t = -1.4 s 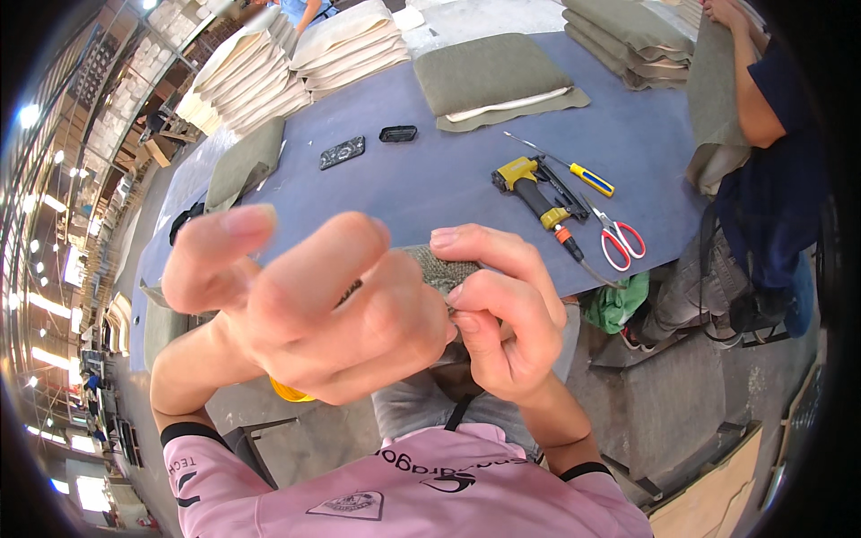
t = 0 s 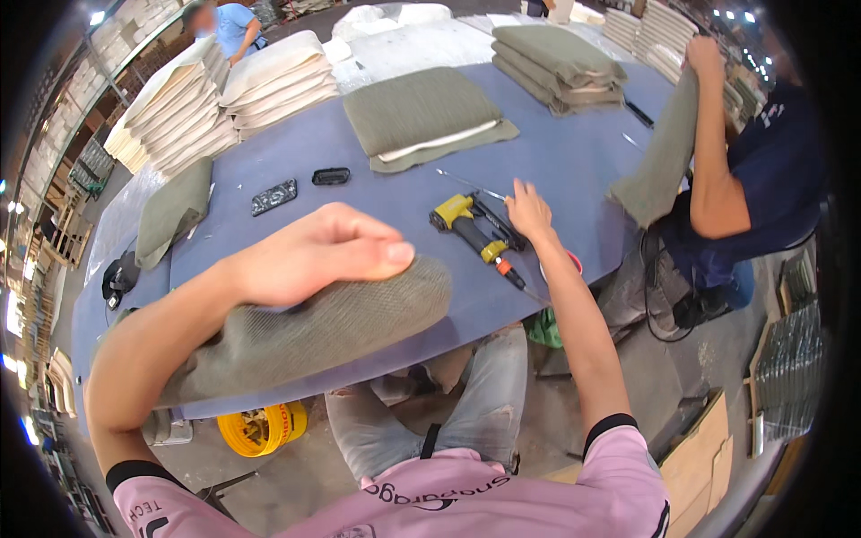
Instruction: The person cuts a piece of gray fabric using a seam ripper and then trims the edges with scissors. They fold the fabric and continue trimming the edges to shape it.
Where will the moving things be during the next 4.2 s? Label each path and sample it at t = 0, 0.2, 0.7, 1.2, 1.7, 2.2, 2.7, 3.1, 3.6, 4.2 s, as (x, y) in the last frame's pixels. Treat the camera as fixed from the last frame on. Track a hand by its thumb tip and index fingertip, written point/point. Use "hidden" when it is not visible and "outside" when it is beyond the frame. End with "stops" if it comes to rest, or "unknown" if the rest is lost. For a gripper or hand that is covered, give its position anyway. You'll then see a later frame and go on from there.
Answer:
gray fabric-covered cushion: (303, 334) (290, 305) (295, 301) (297, 305) (303, 314) (310, 326) (351, 390) (342, 363) (337, 352) (335, 351)
yellow and blue screwdriver: (503, 198) (495, 179) (631, 139) (322, 41) (159, 196) (487, 117) (509, 232) stops
yellow and black pneumatic staple gun: (468, 226) (468, 226) (468, 226) (468, 226) (468, 226) (468, 226) (450, 215) (501, 295) (476, 338) (468, 333)
left hand: (410, 257)/(365, 295) (398, 208)/(397, 241) (395, 191)/(406, 222) (403, 195)/(421, 217) (409, 213)/(430, 231) (425, 244)/(432, 265) (456, 326)/(439, 330) (439, 304)/(422, 311) (438, 301)/(421, 309) (450, 300)/(436, 306)
right hand: (506, 198)/(514, 187) (503, 196)/(508, 184) (641, 142)/(652, 65) (535, 18)/outside (449, 123)/(422, 74) (463, 136)/(464, 124) (441, 238)/(447, 206) (482, 316)/(487, 300) (478, 351)/(474, 326) (469, 353)/(474, 330)

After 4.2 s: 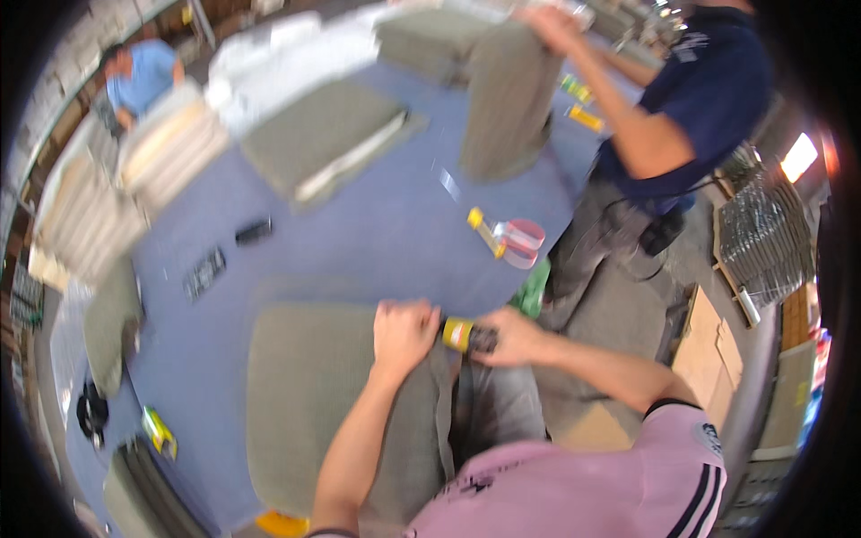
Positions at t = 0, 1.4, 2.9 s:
gray fabric-covered cushion: (343, 403) (329, 364) hidden
yellow and black pneumatic staple gun: (467, 336) (450, 254) (450, 254)
left hand: (439, 311)/(427, 321) (308, 371)/(281, 339) outside
right hand: (477, 356)/(472, 330) (729, 139)/(736, 126) (728, 83)/(738, 58)

